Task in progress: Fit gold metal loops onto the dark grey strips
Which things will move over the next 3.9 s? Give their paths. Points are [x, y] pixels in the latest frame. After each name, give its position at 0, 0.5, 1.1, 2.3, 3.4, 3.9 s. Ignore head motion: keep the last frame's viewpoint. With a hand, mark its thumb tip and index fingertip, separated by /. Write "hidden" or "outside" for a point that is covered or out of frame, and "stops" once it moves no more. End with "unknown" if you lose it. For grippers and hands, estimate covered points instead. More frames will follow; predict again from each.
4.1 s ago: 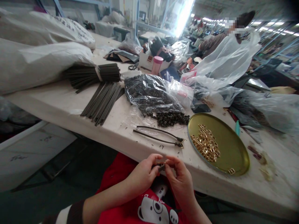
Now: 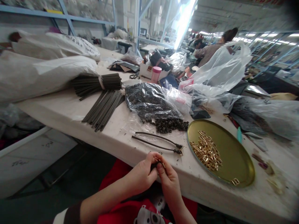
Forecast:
dark grey strip with gold metal loop: [156, 164] [158, 166] [158, 170] [159, 175] [168, 173] [155, 135]
left hand: [156, 169]/[162, 160] [156, 170]/[159, 163] [159, 174]/[159, 170] [158, 179]/[157, 187] [168, 175]/[162, 187] [169, 144]/[171, 144]
right hand: [158, 165]/[155, 157] [162, 163]/[159, 164] [163, 166]/[162, 168] [163, 175]/[159, 175] [174, 171]/[164, 166] [193, 161]/[189, 155]

